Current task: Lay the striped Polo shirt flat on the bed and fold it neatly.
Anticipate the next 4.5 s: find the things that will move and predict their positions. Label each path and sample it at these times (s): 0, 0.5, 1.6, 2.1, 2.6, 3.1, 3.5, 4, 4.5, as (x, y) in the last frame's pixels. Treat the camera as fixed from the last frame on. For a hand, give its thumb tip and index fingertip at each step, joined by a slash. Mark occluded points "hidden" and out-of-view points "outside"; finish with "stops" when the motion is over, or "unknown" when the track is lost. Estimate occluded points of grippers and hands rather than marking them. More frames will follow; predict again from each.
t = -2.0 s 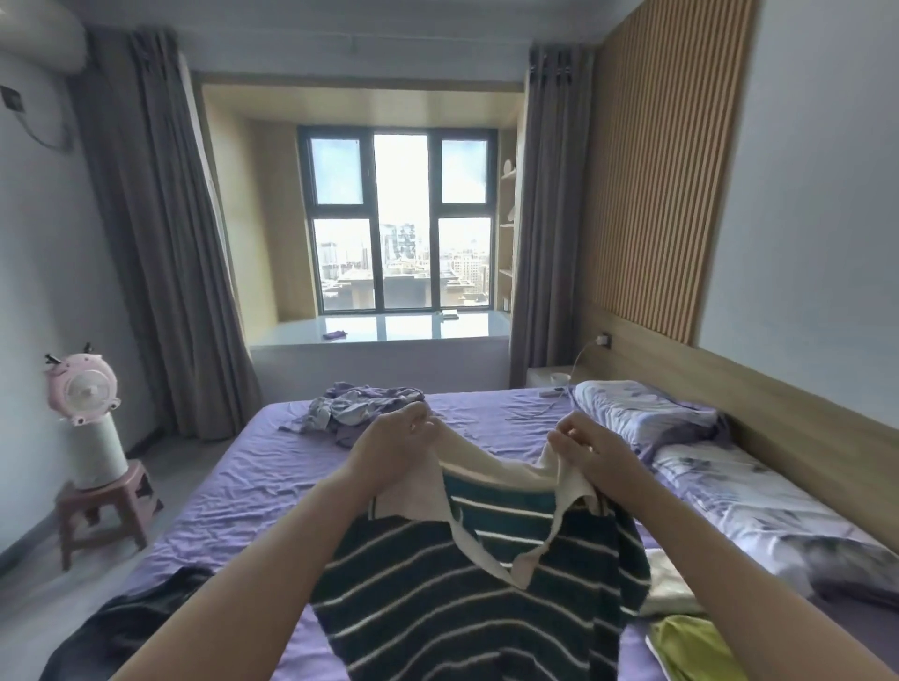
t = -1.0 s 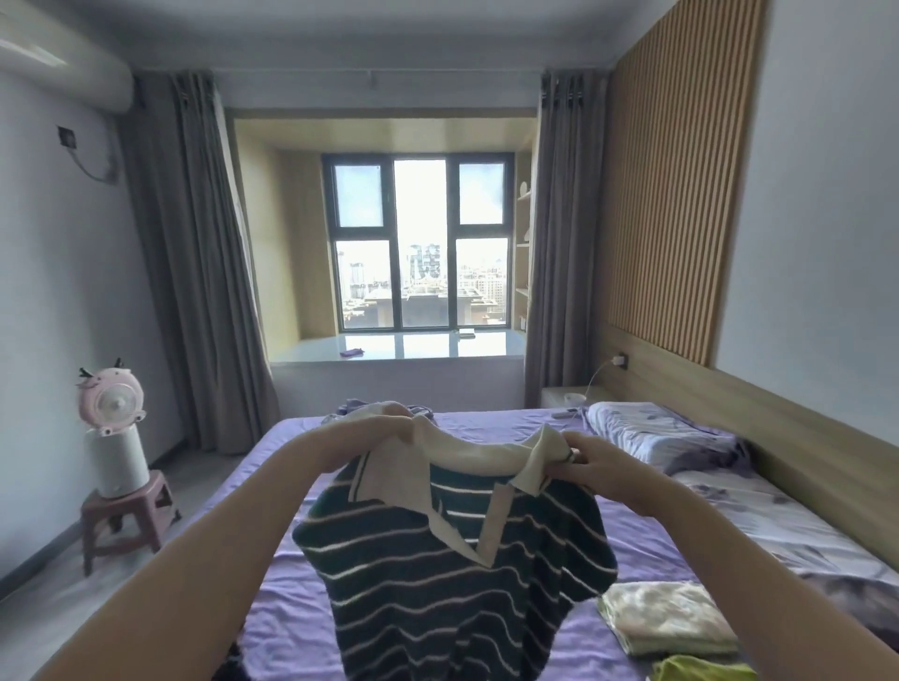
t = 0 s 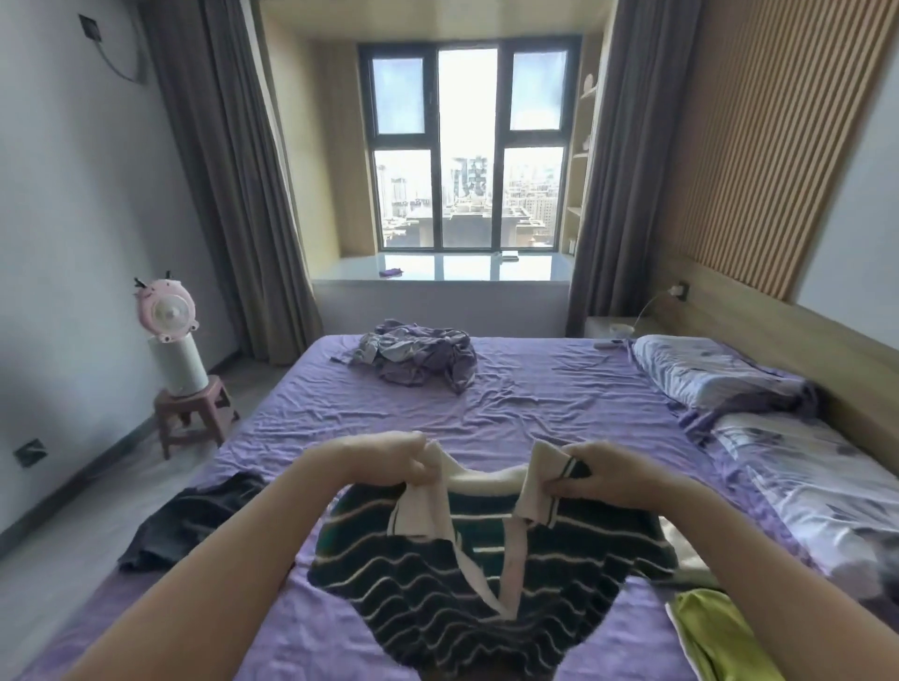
teal striped polo shirt: (485, 611) (466, 593) (470, 603) (472, 623) stops
left hand: (438, 468)/(428, 467) (431, 549)/(434, 540) (462, 564)/(468, 556) (481, 581)/(482, 583) (474, 586)/(470, 580) (477, 584)/(472, 585) (481, 576)/(481, 581) (481, 577)/(473, 578) (478, 561)/(479, 563)
right hand: (545, 485)/(558, 485) (506, 553)/(517, 560) (488, 577)/(487, 561) (480, 592)/(480, 590) (477, 575)/(477, 584) (479, 584)/(479, 578) (481, 580)/(479, 578) (477, 581)/(481, 580) (480, 568)/(482, 568)

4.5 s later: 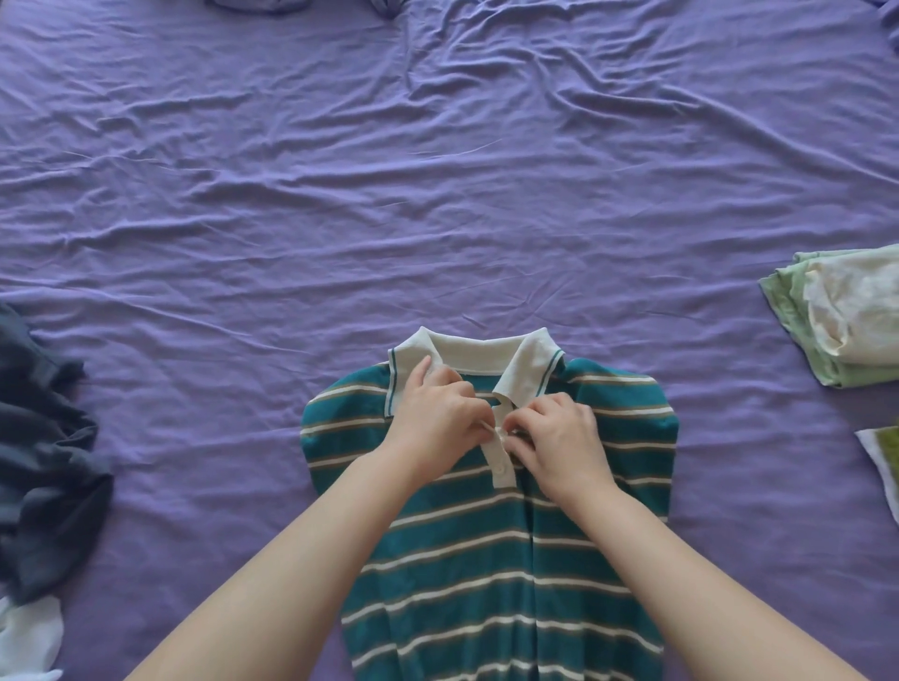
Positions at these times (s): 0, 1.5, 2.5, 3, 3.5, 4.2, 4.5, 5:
teal striped polo shirt: (494, 545) (496, 540) (519, 527) (526, 520) (490, 518) (485, 546) (500, 533) (515, 565)
left hand: (496, 419)/(494, 413) (498, 420)/(500, 412) (549, 342)/(574, 329) (550, 331)/(534, 290) (377, 378)/(362, 346) (457, 517)/(459, 465) outside/(502, 620) outside
right hand: (500, 428)/(502, 419) (503, 426)/(495, 423) (614, 389)/(613, 348) (598, 400)/(590, 374) (443, 438)/(430, 383) (480, 525)/(481, 466) outside/(552, 616) outside

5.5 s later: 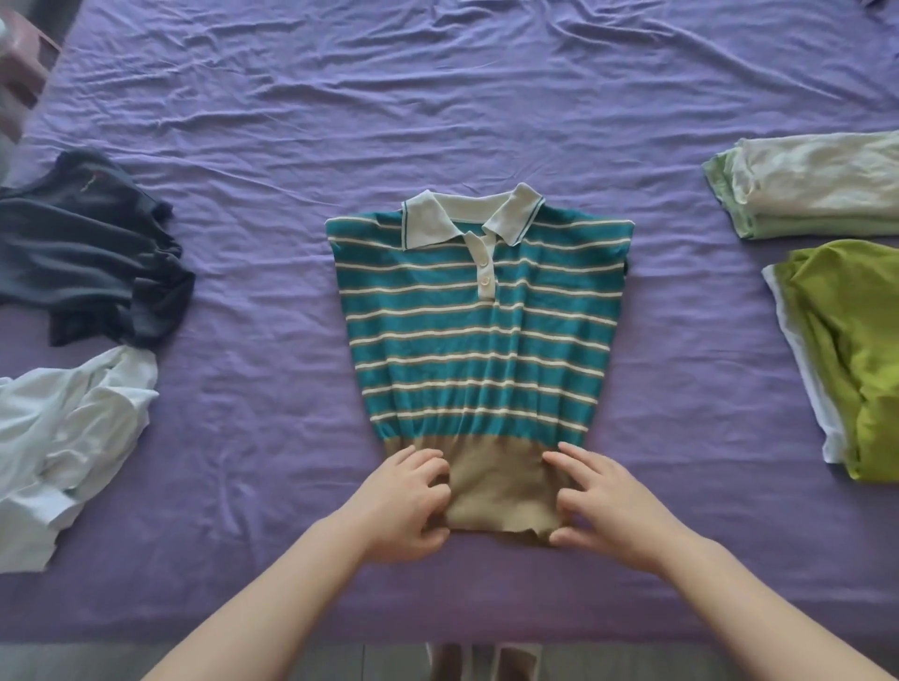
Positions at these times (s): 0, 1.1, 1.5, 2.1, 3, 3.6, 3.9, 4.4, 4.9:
teal striped polo shirt: (480, 351) (472, 335) (468, 334) (460, 360) (481, 329) (476, 327) (477, 330) (475, 323) (473, 317)
left hand: (441, 527)/(428, 511) (411, 375)/(399, 374) (389, 392)/(388, 385) (373, 383)/(369, 390) (430, 247)/(417, 223) (426, 233)/(419, 222) (435, 269)/(420, 247) (410, 260)/(401, 244) (517, 322)/(512, 293)
right hand: (554, 545)/(572, 520) (545, 380)/(556, 371) (559, 401)/(562, 390) (562, 384)/(564, 381) (511, 250)/(517, 218) (527, 226)/(534, 215) (536, 287)/(547, 254) (549, 264)/(551, 236) (556, 269)/(571, 247)

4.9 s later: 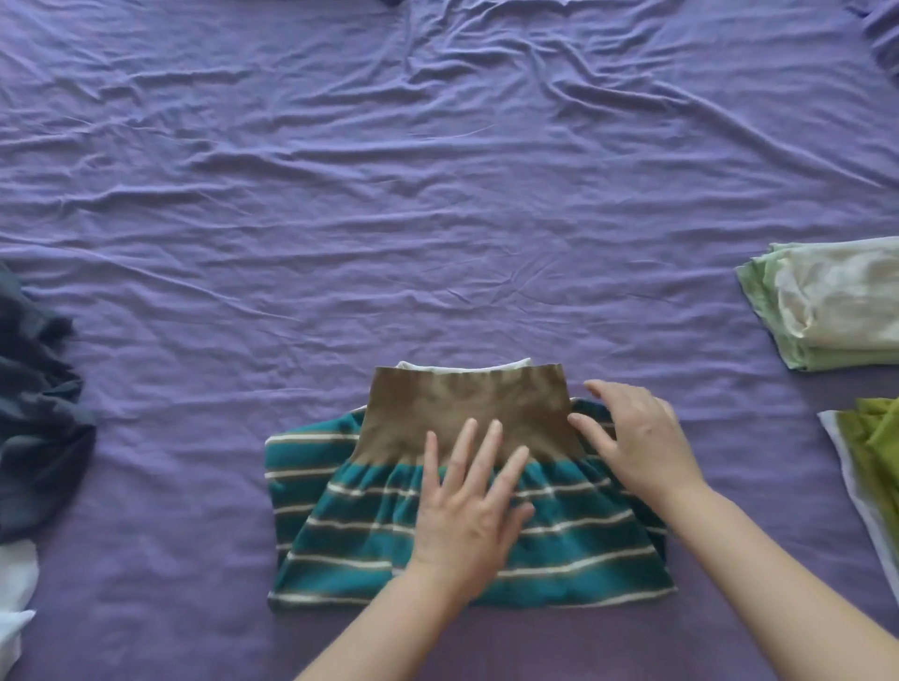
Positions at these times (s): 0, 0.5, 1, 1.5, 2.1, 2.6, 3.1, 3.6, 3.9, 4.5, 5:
teal striped polo shirt: (468, 484) (490, 508) (456, 531) (464, 521) (490, 519) (515, 521) (347, 621) (257, 612) (253, 599) (300, 573) (436, 645)
left hand: (527, 502)/(517, 452) (492, 583)/(477, 509) (333, 593)/(350, 581) (471, 570)/(465, 502) (671, 614)/(652, 559) (659, 592)/(646, 575) (386, 581)/(373, 590) (299, 599)/(286, 607) (301, 520)/(242, 500) (323, 470)/(303, 477) (383, 419)/(370, 437)
right hand: (572, 419)/(589, 385) (550, 553)/(541, 503) (475, 598)/(477, 589) (530, 562)/(540, 518) (603, 451)/(597, 399) (611, 429)/(593, 405) (389, 406)/(405, 422) (267, 439)/(293, 417) (383, 450)/(380, 414) (425, 475)/(443, 475) (563, 466)/(590, 462)

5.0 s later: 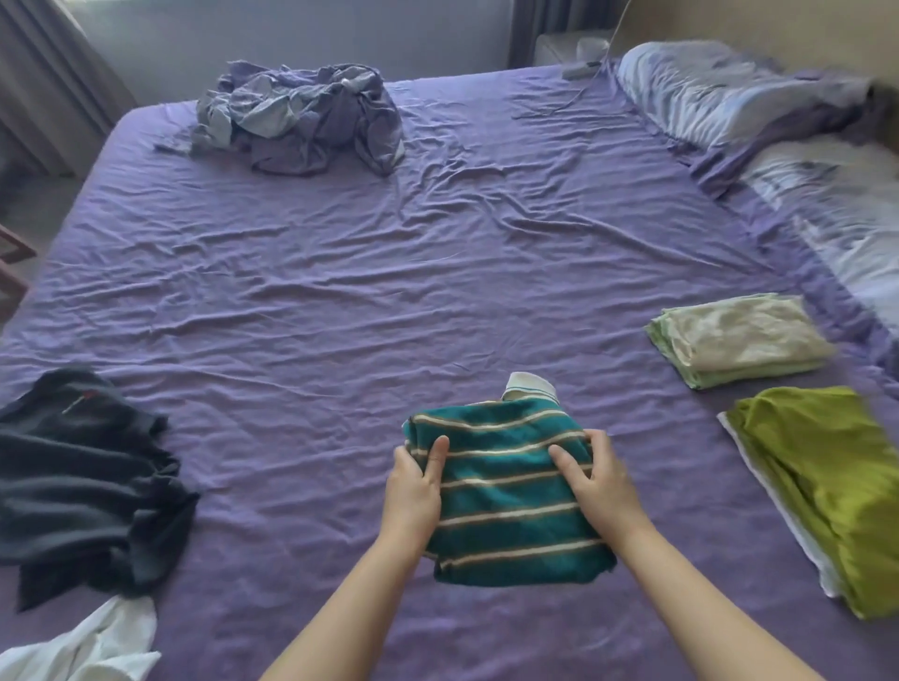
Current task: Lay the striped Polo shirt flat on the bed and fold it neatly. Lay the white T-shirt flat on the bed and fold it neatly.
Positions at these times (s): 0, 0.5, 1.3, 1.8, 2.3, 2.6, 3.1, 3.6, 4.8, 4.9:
teal striped polo shirt: (508, 489) (705, 472) (860, 506) outside outside stops
white T-shirt: (91, 650) (91, 650) (91, 650) (91, 650) (91, 650) (91, 650) (91, 650) (91, 650) outside outside
left hand: (442, 433)/(431, 451) (654, 411)/(634, 425) (831, 479)/(794, 483) (838, 525)/(810, 526) outside outside outside outside outside outside
right hand: (552, 447)/(567, 444) (769, 439)/(783, 424) outside (882, 557)/(881, 526) outside outside outside outside outside outside

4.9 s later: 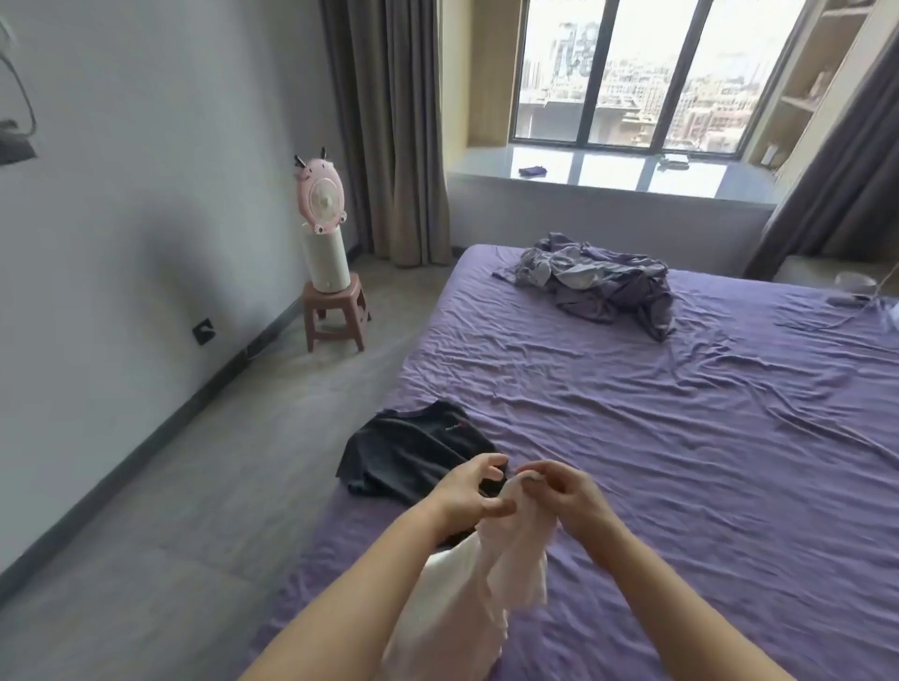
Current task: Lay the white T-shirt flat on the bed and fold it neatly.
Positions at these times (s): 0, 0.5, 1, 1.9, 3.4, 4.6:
white T-shirt: (471, 597) (734, 521) outside outside outside outside
left hand: (514, 508)/(509, 472) (769, 377)/(781, 386) (886, 422)/(877, 418) (854, 368)/(861, 390) outside outside
right hand: (527, 484)/(513, 479) (778, 409)/(805, 415) outside outside unknown

